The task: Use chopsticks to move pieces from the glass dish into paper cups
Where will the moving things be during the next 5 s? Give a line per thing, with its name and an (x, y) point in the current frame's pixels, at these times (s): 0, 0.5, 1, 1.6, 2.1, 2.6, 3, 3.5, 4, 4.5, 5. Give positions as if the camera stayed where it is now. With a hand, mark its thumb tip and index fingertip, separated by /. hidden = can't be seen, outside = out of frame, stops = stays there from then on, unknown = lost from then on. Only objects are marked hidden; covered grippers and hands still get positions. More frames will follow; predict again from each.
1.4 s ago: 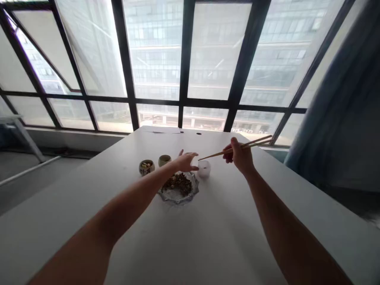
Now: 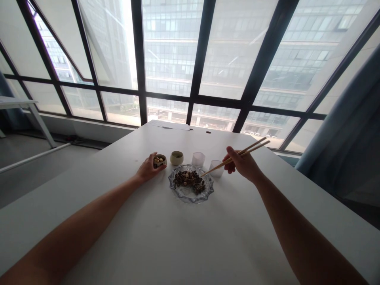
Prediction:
pair of wooden chopsticks: (235, 158) (225, 161) (215, 166) (242, 156) (248, 154) (234, 158) (231, 161) (214, 169) (217, 167) (222, 160) (232, 157)
translucent white cup: (198, 160) (198, 160) (198, 160) (198, 160) (203, 156) (206, 156) (202, 160) stops
left hand: (165, 166)/(157, 153) (165, 166)/(157, 153) (165, 166)/(158, 153) (198, 162)/(194, 149) (198, 161)/(205, 146) (202, 162)/(208, 145) (202, 162)/(202, 147) (171, 155)/(169, 149) (164, 163)/(156, 151) (165, 168)/(159, 154) (165, 162)/(157, 150)
right hand: (225, 148)/(223, 163) (213, 153)/(212, 165) (205, 158)/(205, 170) (235, 143)/(228, 156) (241, 142)/(233, 154) (227, 151)/(223, 157) (224, 150)/(220, 165) (204, 165)/(207, 175) (209, 160)/(207, 171) (220, 148)/(215, 160) (225, 147)/(221, 159)

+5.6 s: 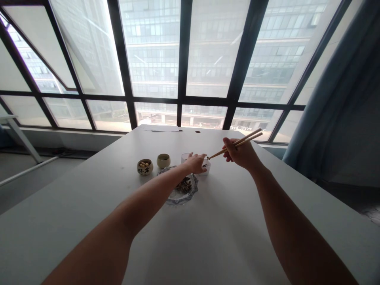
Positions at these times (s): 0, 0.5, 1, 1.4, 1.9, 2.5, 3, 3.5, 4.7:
pair of wooden chopsticks: (236, 144) (230, 148) (234, 146) (209, 159) (205, 162) (203, 163) (209, 154) (213, 154) (200, 154)
left hand: (207, 171)/(207, 155) (206, 169)/(209, 147) (205, 170)/(208, 153) (163, 154)/(164, 149) (146, 164)/(142, 157) (151, 170)/(143, 158) (152, 173)/(146, 160) (163, 163)/(161, 149) (169, 165)/(169, 147)
right hand: (223, 138)/(223, 150) (218, 144)/(221, 154) (224, 134)/(223, 151) (199, 154)/(202, 165) (192, 161)/(198, 169) (190, 160)/(196, 169) (204, 143)/(201, 156) (206, 143)/(204, 156) (190, 145)/(193, 160)

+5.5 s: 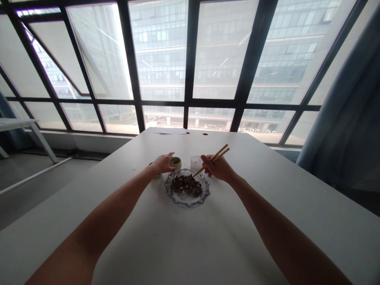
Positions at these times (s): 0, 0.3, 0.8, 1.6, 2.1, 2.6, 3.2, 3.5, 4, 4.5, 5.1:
pair of wooden chopsticks: (210, 162) (210, 162) (224, 160) (203, 160) (200, 170) (211, 159) (245, 146) (247, 146) (235, 153) (240, 148) (209, 166)
left hand: (177, 170)/(175, 153) (167, 168)/(164, 159) (162, 168)/(156, 159) (163, 170)/(157, 160) (163, 170)/(157, 160) (164, 171)/(156, 159) (204, 169)/(200, 157) (216, 172)/(217, 154) (215, 172)/(219, 150) (205, 168)/(206, 152) (157, 165)/(154, 159)
right hand: (200, 155)/(204, 167) (198, 158)/(204, 169) (223, 150)/(220, 160) (196, 150)/(196, 163) (187, 169)/(194, 178) (204, 148)/(203, 162) (232, 137)/(232, 152) (236, 139)/(237, 153) (224, 147)/(228, 158) (229, 139)/(229, 154) (196, 162)/(203, 172)

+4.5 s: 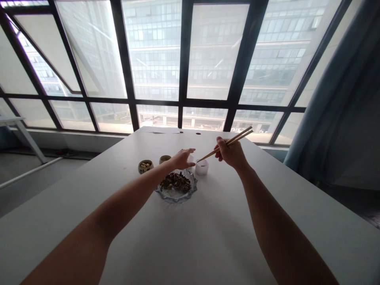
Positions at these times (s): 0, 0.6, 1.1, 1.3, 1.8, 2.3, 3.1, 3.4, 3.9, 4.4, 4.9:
pair of wooden chopsticks: (225, 145) (196, 163) (195, 160) (196, 160) (193, 162) (219, 148) (193, 166) (202, 157) (195, 161) (206, 153) (223, 146)
left hand: (195, 165)/(196, 150) (147, 163)/(145, 157) (149, 166)/(145, 159) (150, 166)/(145, 159) (149, 166)/(145, 159) (150, 166)/(146, 159) (149, 166)/(146, 159) (150, 166)/(146, 159) (149, 166)/(146, 159) (153, 173)/(145, 157) (157, 164)/(148, 151)
right hand: (214, 137)/(215, 151) (184, 159)/(191, 168) (184, 155)/(189, 166) (185, 154)/(189, 165) (182, 156)/(187, 167) (209, 139)/(209, 151) (182, 161)/(190, 173) (190, 150)/(195, 163) (183, 155)/(189, 167) (202, 140)/(199, 154) (213, 136)/(214, 151)

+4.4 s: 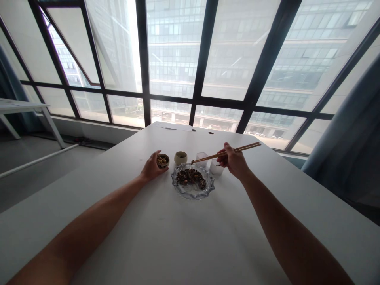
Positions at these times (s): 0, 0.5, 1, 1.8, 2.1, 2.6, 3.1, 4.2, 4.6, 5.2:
pair of wooden chopsticks: (227, 153) (247, 147) (254, 146) (255, 144) (236, 157) (223, 157) (215, 164) (208, 163) (207, 164) (215, 155)
left hand: (167, 168)/(161, 151) (173, 159)/(164, 146) (220, 168)/(224, 153) (219, 171)/(221, 153) (188, 153)/(188, 145) (165, 156)/(159, 149) (167, 158)/(161, 151) (168, 161)/(161, 151) (169, 166)/(162, 151) (170, 167)/(163, 150)
right hand: (224, 139)/(219, 153) (237, 136)/(236, 151) (243, 136)/(245, 152) (247, 133)/(241, 149) (223, 150)/(228, 164) (213, 153)/(215, 163) (203, 164)/(209, 172) (199, 155)/(204, 167) (199, 156)/(204, 169) (209, 145)/(207, 156)

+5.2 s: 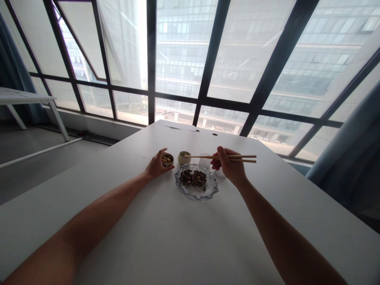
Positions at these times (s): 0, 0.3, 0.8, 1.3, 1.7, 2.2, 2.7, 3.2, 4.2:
pair of wooden chopsticks: (221, 158) (203, 165) (215, 162) (208, 169) (208, 168) (207, 168) (222, 159) (229, 158) (216, 164)
left hand: (173, 167)/(167, 149) (174, 169)/(170, 150) (174, 168)/(169, 150) (172, 164)/(166, 150) (172, 164)/(166, 150) (172, 164)/(166, 151) (182, 156)/(180, 145) (185, 162)/(192, 148) (186, 162)/(187, 147)
right hand: (216, 146)/(213, 158) (200, 158)/(198, 165) (213, 150)/(209, 163) (202, 158)/(203, 170) (203, 157)/(202, 170) (202, 158)/(202, 170) (221, 147)/(217, 159) (231, 145)/(223, 156) (214, 152)/(210, 166)

